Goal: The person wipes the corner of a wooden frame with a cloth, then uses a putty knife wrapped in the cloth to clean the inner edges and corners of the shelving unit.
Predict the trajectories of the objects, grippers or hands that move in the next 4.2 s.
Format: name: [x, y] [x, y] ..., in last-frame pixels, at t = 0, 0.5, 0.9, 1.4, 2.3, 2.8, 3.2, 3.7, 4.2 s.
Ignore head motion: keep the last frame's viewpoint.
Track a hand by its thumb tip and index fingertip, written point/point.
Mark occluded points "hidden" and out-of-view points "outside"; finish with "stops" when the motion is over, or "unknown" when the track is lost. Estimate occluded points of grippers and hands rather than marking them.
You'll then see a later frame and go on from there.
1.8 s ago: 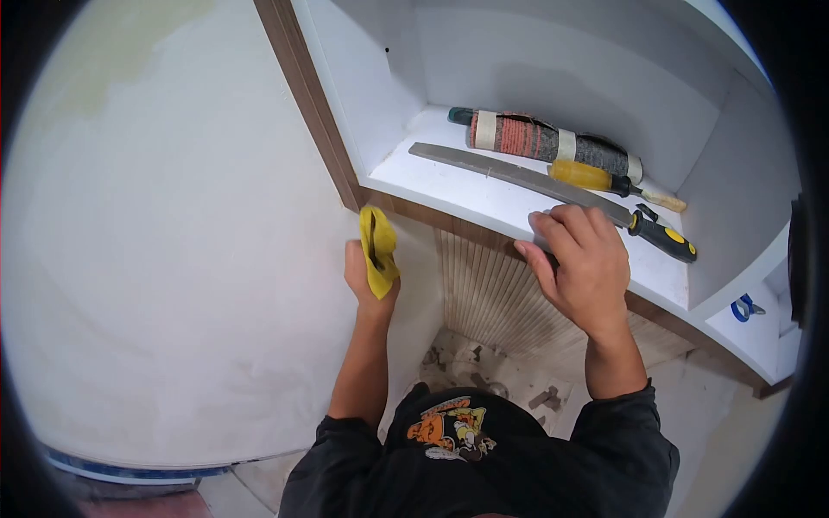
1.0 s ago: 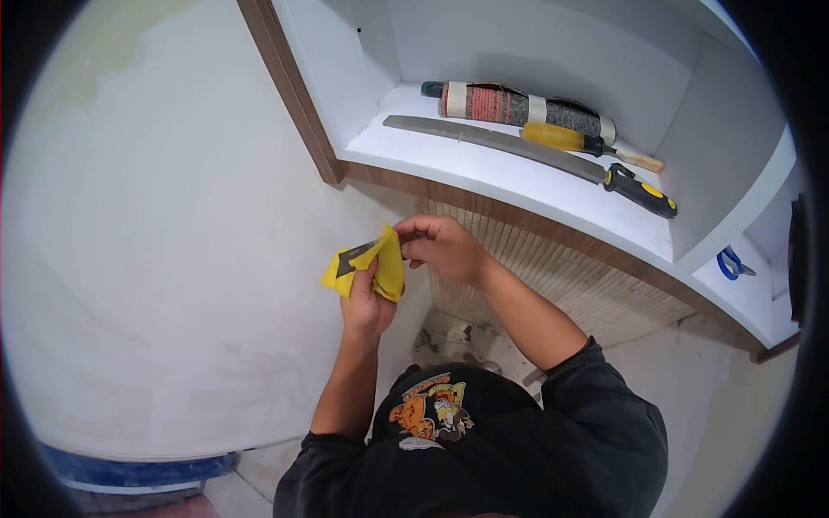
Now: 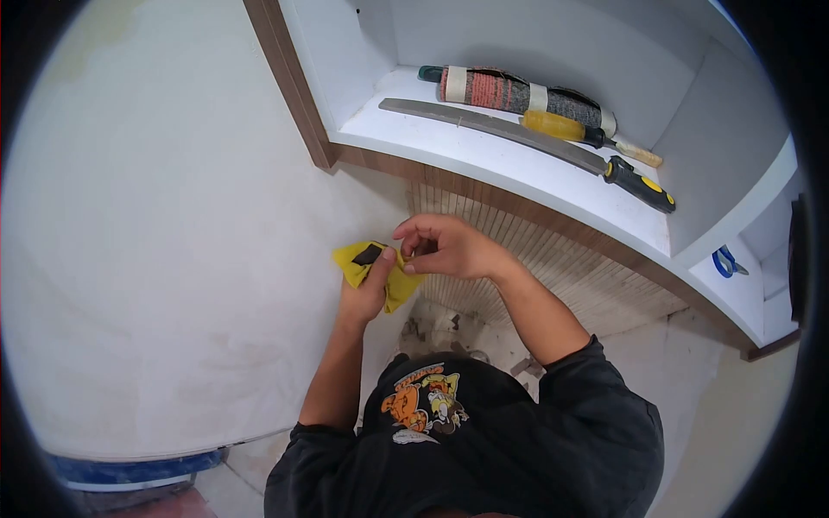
yellow cloth wrapped around a putty knife blade: [376, 269] [380, 273] [386, 280] [375, 269] [311, 137] [334, 180] [346, 141] [360, 150] [373, 227]
left hand: [387, 250]/[391, 257] [363, 243]/[372, 249] [373, 248]/[380, 252] [394, 259]/[382, 246] [309, 130]/[296, 122] [337, 176]/[330, 162] [352, 145]/[340, 128] [363, 157]/[351, 143] [387, 228]/[372, 211]
right hand: [408, 265]/[397, 242] [397, 266]/[393, 255] [391, 261]/[398, 260] [384, 256]/[389, 253] [523, 191]/[539, 189] [527, 200]/[543, 192] [520, 202]/[540, 189] [520, 197]/[537, 188] [380, 263]/[366, 197]

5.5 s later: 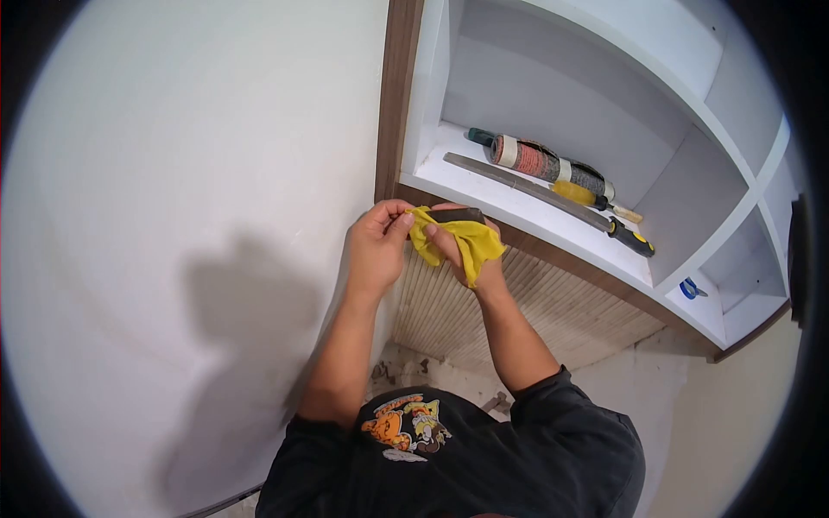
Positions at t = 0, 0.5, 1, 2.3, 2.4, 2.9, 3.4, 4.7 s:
yellow cloth wrapped around a putty knife blade: [456, 236] [421, 218] [422, 222] [420, 220] [416, 217] [417, 218] [428, 214] [481, 224]
left hand: [408, 213]/[411, 207] [386, 298]/[383, 280] [380, 312]/[380, 295] [389, 297]/[391, 285] [388, 295]/[390, 283] [388, 279]/[390, 266] [386, 245]/[388, 228] [399, 210]/[399, 207]
right hand: [430, 228]/[436, 210] [415, 192]/[420, 178] [414, 206]/[420, 184] [411, 203]/[415, 186] [412, 204]/[416, 185] [412, 199]/[416, 182] [414, 196]/[420, 177] [465, 210]/[471, 190]

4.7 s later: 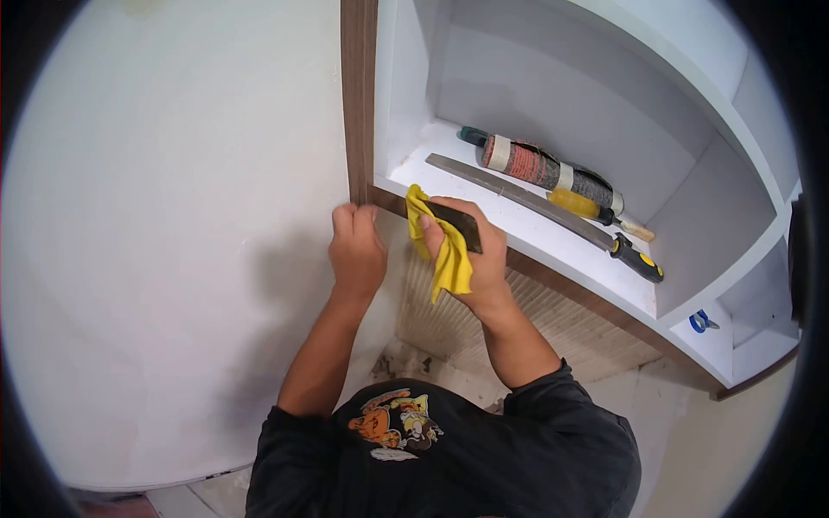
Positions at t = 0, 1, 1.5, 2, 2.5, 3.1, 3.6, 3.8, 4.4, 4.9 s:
yellow cloth wrapped around a putty knife blade: [444, 238] [396, 224] [411, 246] [461, 240] [428, 246] [390, 213] [386, 217] [389, 205] [386, 188] [415, 122]
left hand: [372, 215]/[373, 212] [361, 271]/[362, 266] [365, 232]/[366, 221] [372, 195]/[374, 185] [374, 291]/[372, 290] [374, 304]/[364, 317] [376, 314]/[366, 325] [376, 315]/[365, 327] [369, 315]/[360, 326] [374, 313]/[369, 322]
right hand: [427, 221]/[435, 199] [386, 211]/[392, 194] [396, 233]/[403, 215] [445, 227]/[452, 205] [414, 237]/[422, 216] [380, 200]/[387, 185] [377, 202]/[384, 195] [378, 189]/[386, 181] [373, 170]/[382, 168] [385, 107]/[402, 93]

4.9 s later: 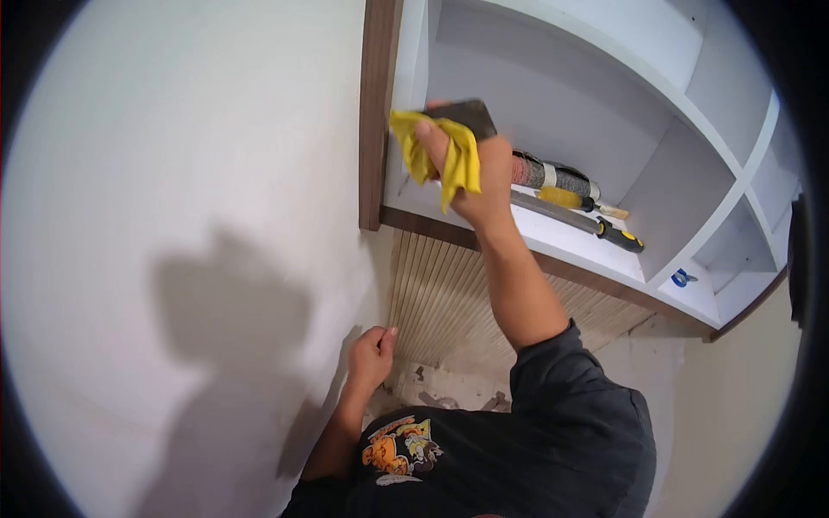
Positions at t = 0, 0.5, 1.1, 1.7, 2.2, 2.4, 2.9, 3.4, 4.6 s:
yellow cloth wrapped around a putty knife blade: [444, 142] [434, 261] [455, 339] [440, 256] [410, 197] [402, 192] [402, 184] [400, 179] [402, 175]
left hand: [392, 330]/[387, 339] [389, 241]/[396, 237] [444, 324]/[461, 326] [406, 252]/[410, 241] [397, 238]/[402, 238] [401, 283]/[405, 281] [402, 319]/[405, 314] [410, 320]/[413, 317] [412, 318]/[414, 314]
right hand: [419, 129]/[427, 115] [427, 283]/[420, 263] [476, 329]/[431, 319] [432, 263]/[432, 249] [413, 204]/[422, 201] [408, 198]/[418, 194] [411, 192]/[419, 188] [407, 184]/[417, 182] [405, 185]/[421, 178]

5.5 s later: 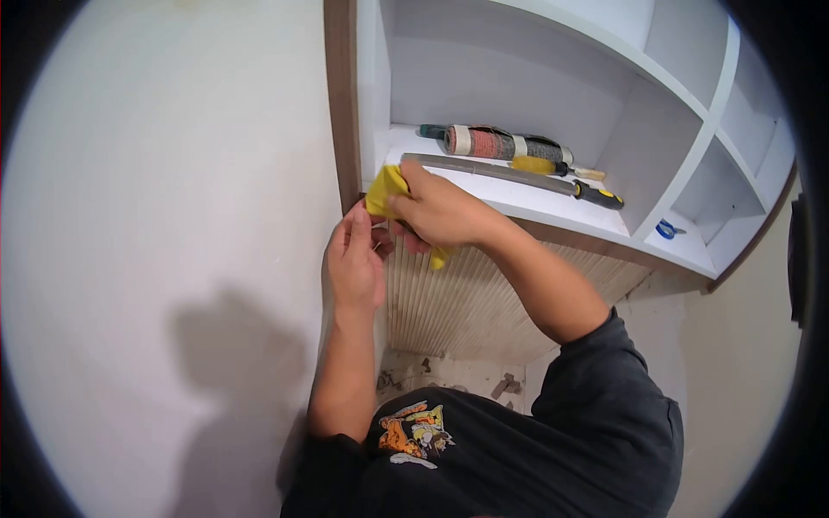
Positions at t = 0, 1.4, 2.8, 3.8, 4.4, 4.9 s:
yellow cloth wrapped around a putty knife blade: [386, 192] [400, 184] [384, 110] [394, 53] [442, 54] [410, 171]
left hand: [362, 213]/[372, 204] [379, 281]/[375, 270] [378, 353]/[373, 344] [402, 337]/[400, 327] [409, 325]/[407, 310] [381, 262]/[377, 235]
right hand: [395, 197]/[400, 196] [379, 180]/[379, 181] [374, 111]/[387, 123] [373, 60]/[375, 56] [434, 52]/[423, 58] [402, 170]/[388, 159]

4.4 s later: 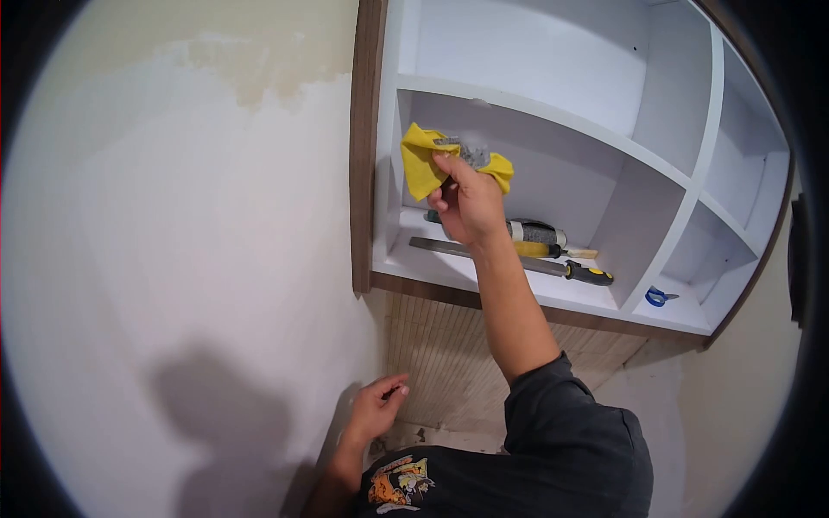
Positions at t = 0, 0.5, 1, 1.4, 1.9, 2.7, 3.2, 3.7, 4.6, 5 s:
yellow cloth wrapped around a putty knife blade: [447, 157] [414, 259] [442, 304] [443, 248] [449, 206] outside outside outside outside outside
left hand: [405, 391]/[405, 378] [384, 333]/[383, 312] [414, 307]/[418, 298] [409, 248]/[404, 234] [409, 229]/[388, 191] [404, 373]/[399, 347] [389, 375]/[387, 354] [379, 378]/[378, 360] stops
right hand: [441, 155]/[431, 158] [407, 258]/[397, 247] [440, 337]/[423, 273] [419, 242]/[409, 245] [418, 195]/[418, 198] outside outside outside outside outside

